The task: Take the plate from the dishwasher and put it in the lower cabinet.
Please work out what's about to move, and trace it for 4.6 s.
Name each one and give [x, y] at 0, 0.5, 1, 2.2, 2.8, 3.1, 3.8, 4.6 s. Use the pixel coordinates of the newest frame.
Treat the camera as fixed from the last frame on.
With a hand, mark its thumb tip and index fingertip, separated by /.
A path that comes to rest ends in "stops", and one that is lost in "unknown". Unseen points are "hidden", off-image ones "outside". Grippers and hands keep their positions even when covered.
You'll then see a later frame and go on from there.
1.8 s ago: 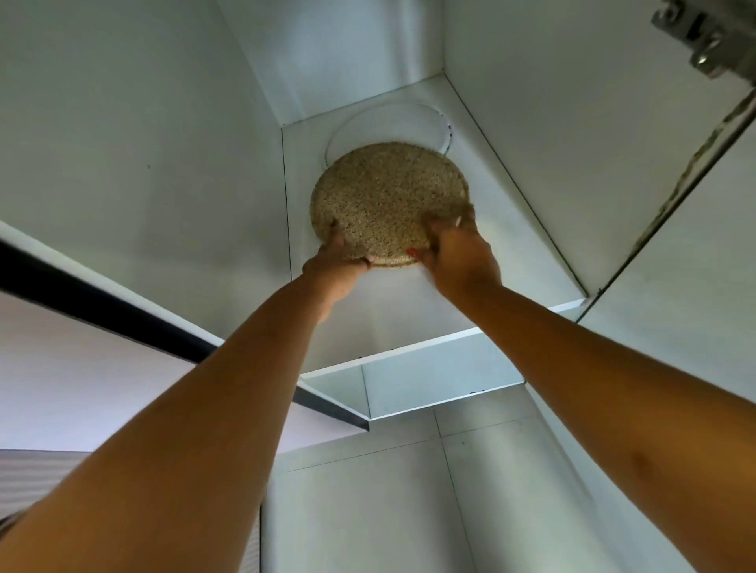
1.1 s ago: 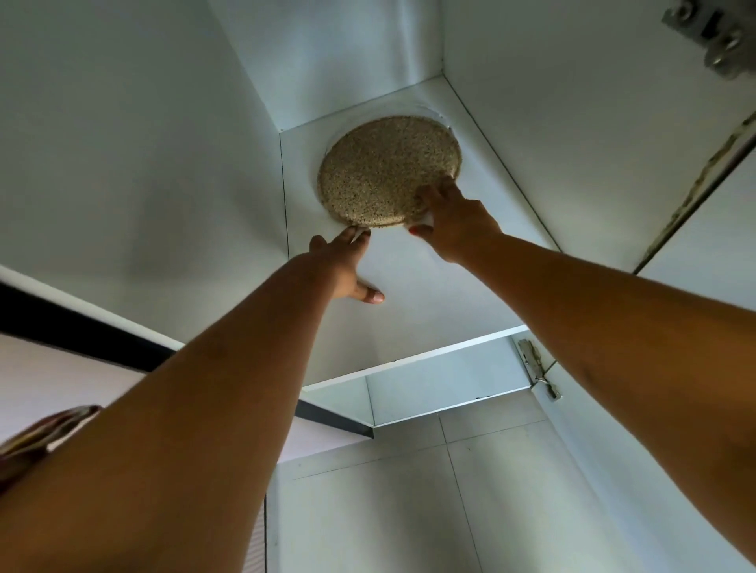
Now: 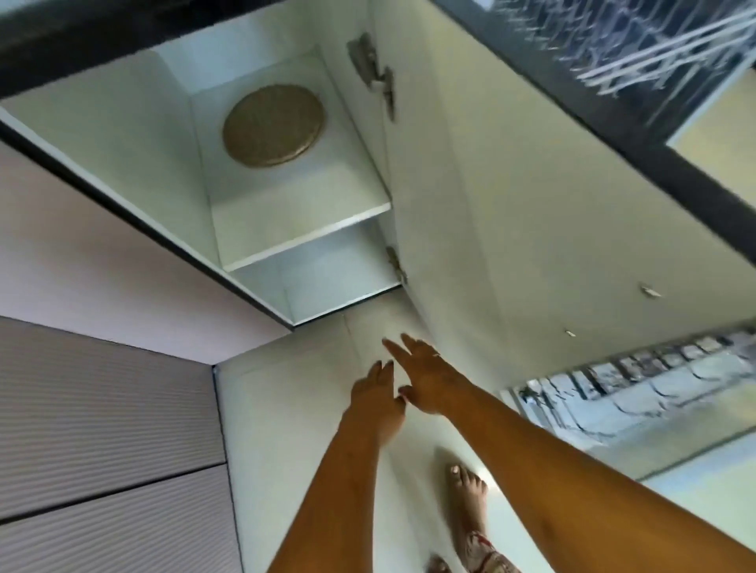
white speckled plate: hidden [522, 246] [522, 246] [555, 279] [647, 439] [550, 518] [252, 476] [273, 229]
dark grey speckled plate: hidden [560, 233] [560, 233] [617, 266] [696, 530] outside [345, 524] [291, 137]
left hand: [404, 390]/[387, 356] [588, 462]/[569, 438] [583, 314]/[564, 306] [553, 307]/[535, 307] [593, 459]/[569, 446] [490, 542]/[475, 524] [205, 540]/[210, 512] [250, 269]/[253, 261]
right hand: [399, 387]/[389, 334] [579, 411]/[570, 373] [607, 317]/[586, 283] [653, 286]/[645, 246] outside/[746, 438] [637, 503]/[630, 526] [346, 516]/[344, 463] [332, 156]/[334, 157]

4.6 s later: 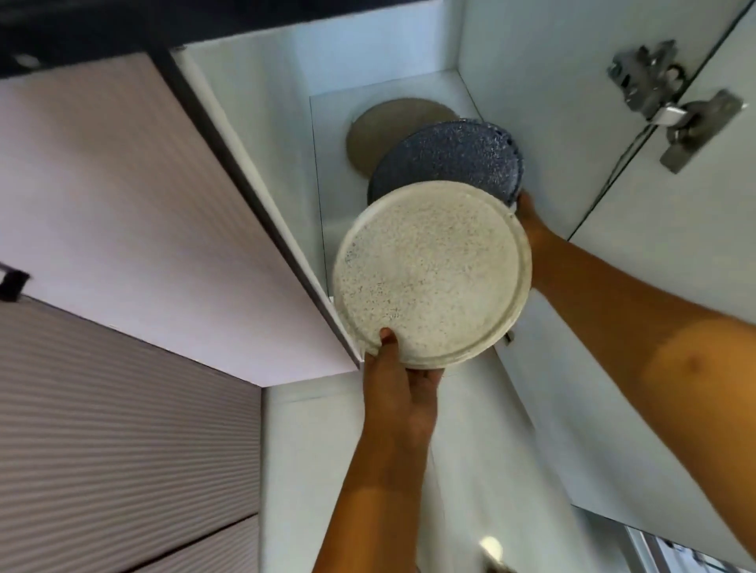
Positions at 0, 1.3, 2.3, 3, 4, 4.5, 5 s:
white speckled plate: [431, 273] [394, 196] [441, 174] [428, 164] [430, 172] stops
dark grey speckled plate: [449, 160] [414, 131] [397, 110] stops
left hand: [397, 322]/[391, 307] [373, 220]/[365, 221] [404, 225]/[392, 205] [415, 267]/[395, 222] [573, 521]/[536, 473] outside outside
right hand: [511, 193]/[501, 193] [458, 154]/[441, 175] [428, 233]/[408, 200] [427, 236]/[405, 205] [558, 477]/[545, 413] outside outside

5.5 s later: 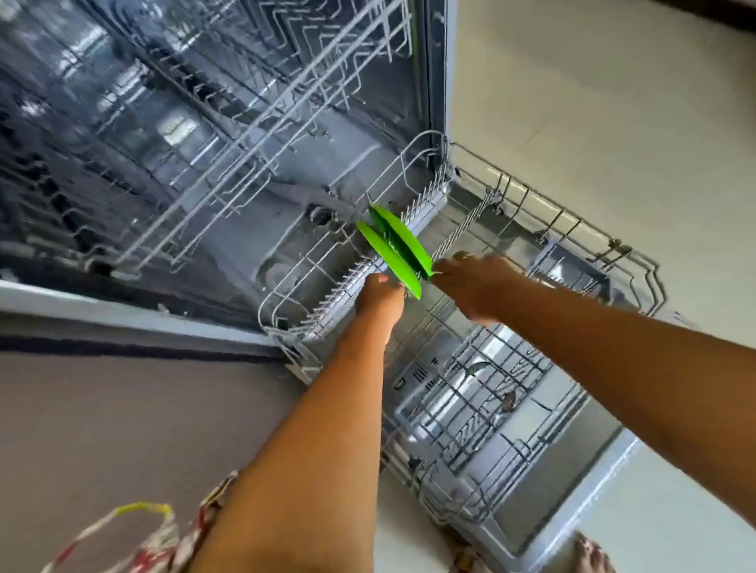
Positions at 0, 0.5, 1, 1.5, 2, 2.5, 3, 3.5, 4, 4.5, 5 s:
green plastic plate: [389, 259] [383, 251] [335, 259] [363, 312] [424, 498] outside outside outside outside outside outside
green plastic plate: [403, 239] [396, 232] [398, 243] [449, 266] [509, 423] outside outside outside outside outside outside
left hand: [402, 279]/[394, 280] [383, 249]/[389, 249] [310, 278]/[313, 267] [322, 360]/[325, 336] [366, 517]/[371, 526] outside outside outside outside outside outside
right hand: [457, 290]/[426, 269] [428, 262]/[398, 238] [426, 252]/[407, 233] [483, 237]/[453, 231] [504, 403]/[468, 373] outside outside outside outside [24, 405]/outside [27, 401]/outside

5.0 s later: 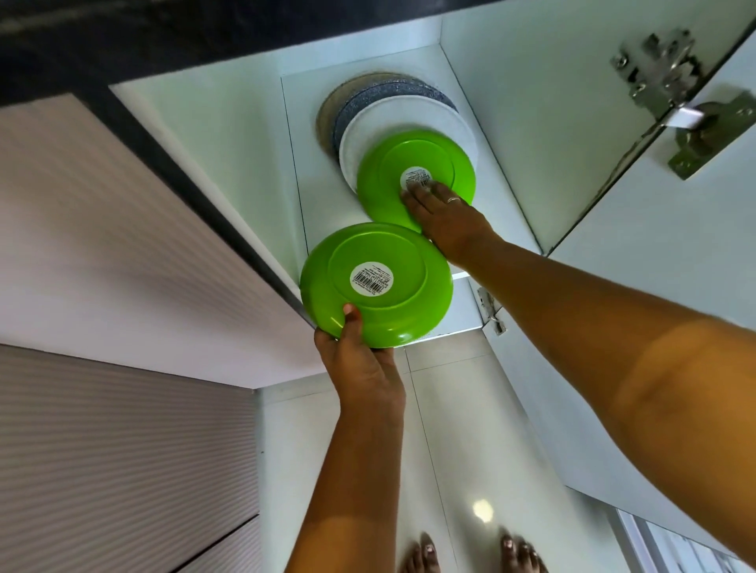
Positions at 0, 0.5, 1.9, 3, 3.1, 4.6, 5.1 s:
green plastic plate: [376, 285] [387, 249] [419, 218] [382, 188] [385, 192] [380, 204] [380, 204]
green plastic plate: [416, 180] [377, 131] stops
left hand: [360, 303]/[336, 293] [368, 269]/[353, 258] [398, 246]/[375, 255] [366, 220]/[355, 218] [367, 223]/[356, 221] [432, 322]/[403, 282] [611, 549]/[575, 501]
right hand: [421, 226]/[405, 187] [417, 217]/[419, 217] [445, 227]/[477, 202] [408, 199]/[420, 171] [415, 203]/[427, 174] [454, 293]/[471, 247] [589, 508]/[564, 440]

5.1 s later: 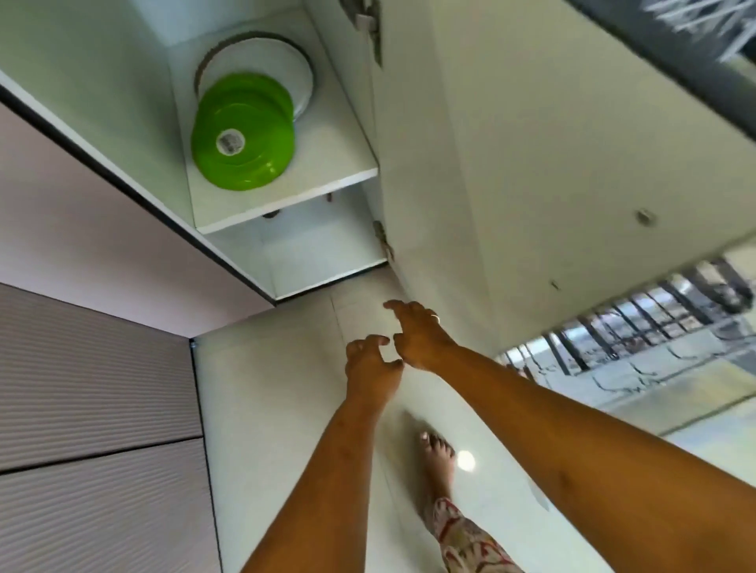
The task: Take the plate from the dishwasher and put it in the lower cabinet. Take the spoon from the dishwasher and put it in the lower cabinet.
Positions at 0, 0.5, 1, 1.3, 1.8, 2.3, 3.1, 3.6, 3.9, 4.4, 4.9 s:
large steel spoon: hidden hidden hidden hidden [621, 305] [561, 311] [695, 365] [668, 315] [628, 317] [607, 320] [629, 334]
small shiny steel spoon: hidden hidden hidden hidden hidden hidden hidden hidden [668, 336] [666, 354] [689, 375]
left hand: [407, 358]/[390, 336] [532, 460]/[523, 444] [584, 391]/[581, 392] [573, 362]/[577, 360] [550, 328]/[552, 324] [564, 327]/[571, 330] [700, 385]/[706, 392] [681, 334]/[686, 341] [634, 331]/[640, 335] [614, 331]/[617, 338] [639, 345]/[621, 345]
right hand: [400, 339]/[386, 298] [587, 444]/[557, 418] [619, 345]/[596, 319] [592, 330]/[574, 318] [589, 325]/[570, 298] [573, 369]/[565, 345] outside/[754, 380] [653, 367]/[654, 341] [647, 377]/[660, 350] [662, 374]/[665, 371] [671, 386]/[658, 387]

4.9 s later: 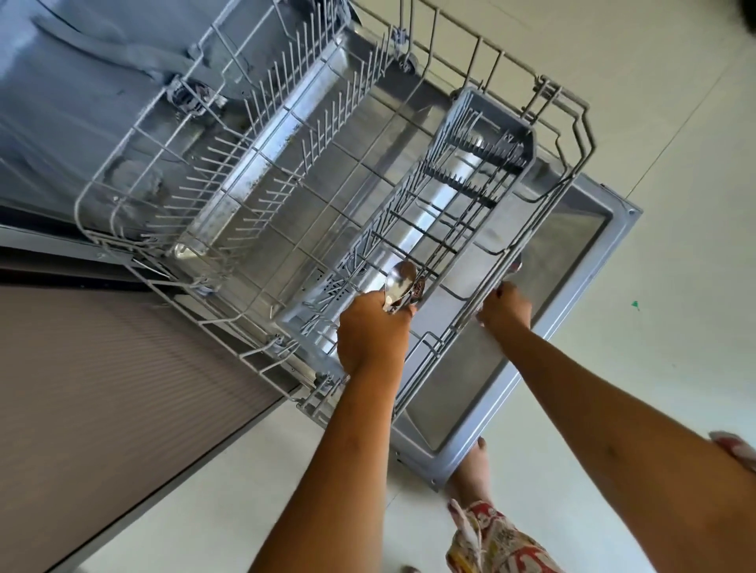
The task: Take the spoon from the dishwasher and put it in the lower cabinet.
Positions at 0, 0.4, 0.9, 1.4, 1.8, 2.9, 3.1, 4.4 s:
large steel spoon: [397, 287] [407, 291] [290, 490] outside outside outside outside outside
small steel spoon: hidden hidden [314, 487] outside outside outside outside outside
small shiny steel spoon: [510, 269] [533, 287] [410, 478] outside outside outside outside outside
left hand: [412, 298]/[395, 307] [395, 302]/[387, 305] [310, 513]/[313, 519] outside outside outside outside outside
right hand: [498, 293]/[488, 298] [507, 307]/[502, 302] [393, 507]/[387, 519] outside outside outside outside outside

